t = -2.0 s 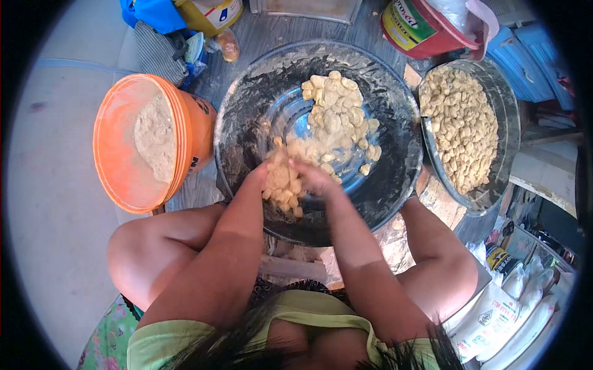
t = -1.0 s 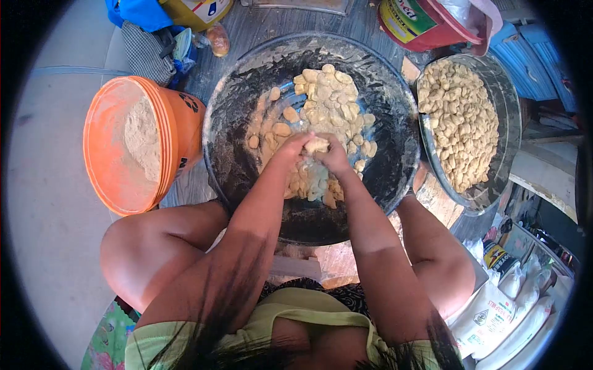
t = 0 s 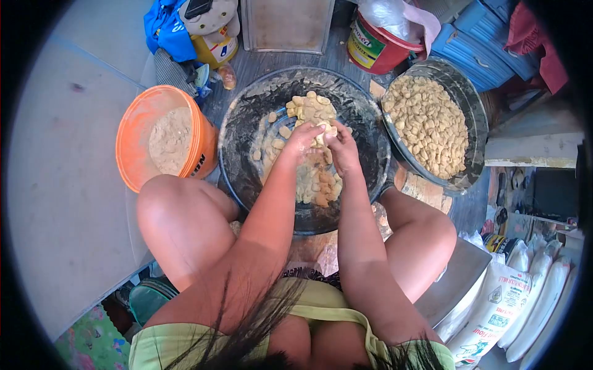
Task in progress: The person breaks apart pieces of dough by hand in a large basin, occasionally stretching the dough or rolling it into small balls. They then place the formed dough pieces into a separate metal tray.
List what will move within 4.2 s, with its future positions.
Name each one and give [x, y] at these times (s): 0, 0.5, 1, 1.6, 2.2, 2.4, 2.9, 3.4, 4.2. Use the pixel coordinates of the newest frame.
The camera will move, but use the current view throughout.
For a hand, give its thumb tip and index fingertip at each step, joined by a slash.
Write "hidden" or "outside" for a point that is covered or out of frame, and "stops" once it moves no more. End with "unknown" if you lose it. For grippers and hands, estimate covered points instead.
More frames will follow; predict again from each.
large clump of pale yellow dough: [313, 107] [313, 107] [313, 107] [313, 107] [300, 105] [296, 108] [387, 31] [302, 178] [284, 159]
small lump of pale dough: [325, 132] [313, 128] [311, 131] hidden hidden hidden hidden hidden hidden
left hand: [324, 124]/[323, 127] [306, 112]/[309, 120] [306, 121]/[312, 120] [289, 129]/[289, 134] [286, 94]/[297, 102] [283, 91]/[302, 98] outside/[370, 12] [261, 116]/[325, 123] [243, 100]/[311, 107]
right hand: [332, 131]/[335, 121] [322, 125]/[326, 114] [307, 133]/[309, 121] [340, 111]/[343, 109] [303, 105]/[310, 111] [298, 111]/[305, 96] [422, 14]/[385, 12] [333, 152]/[326, 118] [363, 67]/[352, 62]

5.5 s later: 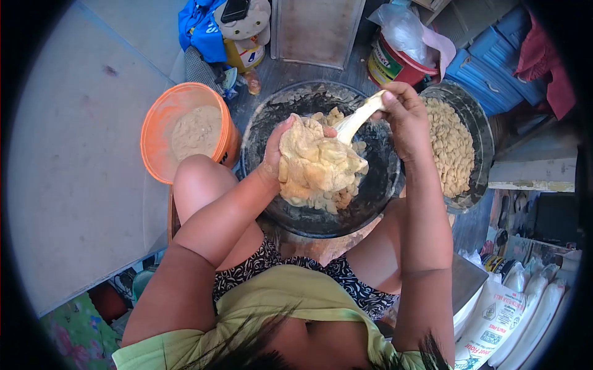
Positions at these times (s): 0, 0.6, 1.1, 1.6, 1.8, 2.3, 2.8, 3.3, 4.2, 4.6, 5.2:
large clump of pale yellow dough: [319, 161] [310, 158] [302, 150] [298, 140] [299, 138] [295, 133] [308, 138] [307, 136] [297, 124] [290, 115] [295, 112]
left hand: [286, 112]/[334, 131] [283, 110]/[334, 124] [267, 111]/[320, 107] [262, 99]/[305, 100] [260, 100]/[301, 101] [254, 100]/[293, 101] [272, 99]/[310, 106] [276, 99]/[308, 106] [264, 99]/[298, 99] [251, 93]/[286, 89] [287, 98]/[302, 95]
right hand: [385, 92]/[381, 86] [345, 139]/[331, 112] [341, 138]/[321, 112] [367, 97]/[366, 85] [376, 97]/[369, 88] [349, 124]/[347, 110] [390, 99]/[380, 90] [345, 109]/[341, 99] [314, 152]/[309, 138] [319, 136]/[314, 114] [317, 141]/[317, 120]

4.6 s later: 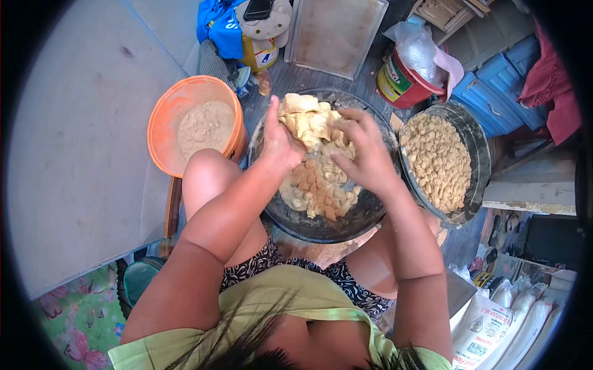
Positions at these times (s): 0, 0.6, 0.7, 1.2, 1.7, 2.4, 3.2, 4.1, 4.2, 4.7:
large clump of pale yellow dough: [309, 120] [314, 119] [319, 121] [316, 121] [325, 131] [336, 147] [333, 152] [325, 152] [322, 153] [315, 148]
left hand: [275, 95]/[308, 96] [309, 104]/[321, 103] [311, 105]/[325, 106] [308, 104]/[324, 106] [317, 111]/[333, 111] [337, 121]/[346, 122] [326, 122]/[336, 120] [314, 121]/[328, 114] [312, 121]/[327, 114] [301, 115]/[323, 112]
right hand: [338, 144]/[337, 123] [336, 149]/[339, 129] [326, 155]/[324, 134] [318, 148]/[326, 132] [339, 131]/[345, 109] [416, 109]/[407, 105] [351, 133]/[347, 126] [377, 124]/[382, 116] [381, 123]/[384, 118] [378, 138]/[384, 133]

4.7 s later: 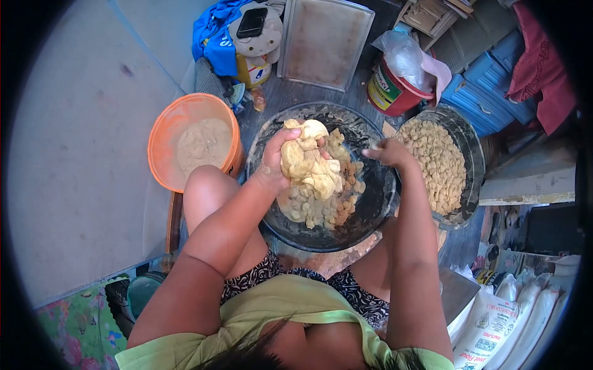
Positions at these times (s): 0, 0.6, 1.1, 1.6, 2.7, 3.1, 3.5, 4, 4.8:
large clump of pale yellow dough: [309, 159] [322, 173] [322, 164] [324, 174] [318, 137] [316, 131] [334, 156] [330, 154] [318, 143]
left hand: [295, 128]/[316, 125] [323, 145]/[335, 142] [323, 134]/[329, 139] [323, 128]/[342, 150] [317, 138]/[316, 114] [304, 133]/[309, 108] [334, 152]/[334, 130] [321, 149]/[326, 130] [307, 133]/[313, 119]
right hand: [370, 147]/[376, 141] [367, 121]/[365, 115] [355, 135]/[356, 124] [338, 140]/[332, 135] [334, 143]/[345, 129] [417, 114]/[414, 114] [354, 136]/[355, 130] [364, 141]/[359, 121] [412, 120]/[414, 105]

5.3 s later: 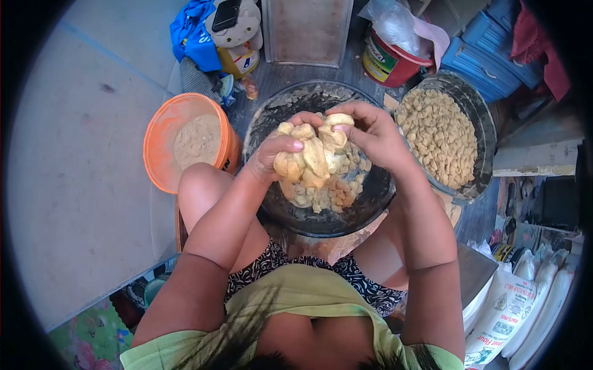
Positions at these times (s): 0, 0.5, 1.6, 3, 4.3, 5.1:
large clump of pale yellow dough: [309, 153] [311, 157] [300, 169] [301, 139] [303, 142] [309, 138]
left hand: [296, 141]/[319, 120] [308, 149]/[328, 108] [293, 157]/[319, 126] [288, 131]/[302, 114] [294, 137]/[313, 100] [296, 120]/[314, 111]
right hand: [334, 128]/[328, 111] [335, 116]/[343, 108] [367, 96]/[353, 95] [406, 73]/[401, 78] [325, 130]/[324, 117] [334, 124]/[332, 108]

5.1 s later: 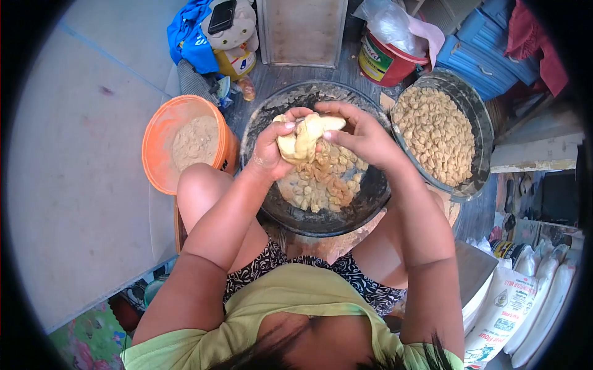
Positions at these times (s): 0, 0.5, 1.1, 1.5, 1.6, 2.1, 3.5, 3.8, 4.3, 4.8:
left hand: [292, 119]/[309, 110] [302, 124]/[317, 123] [305, 126]/[310, 118] [313, 145]/[322, 117] [310, 147]/[322, 118] [314, 139]/[318, 124] [303, 143]/[314, 131] [302, 129]/[314, 112] [313, 125]/[313, 119] [309, 124]/[310, 119]
right hand: [329, 123]/[327, 107] [390, 72]/[385, 71] [374, 79]/[369, 79] [335, 123]/[328, 109] [333, 120]/[326, 103] [386, 67]/[373, 72] [373, 73]/[367, 76] [338, 99]/[338, 100] [323, 123]/[317, 109] [339, 101]/[338, 98]

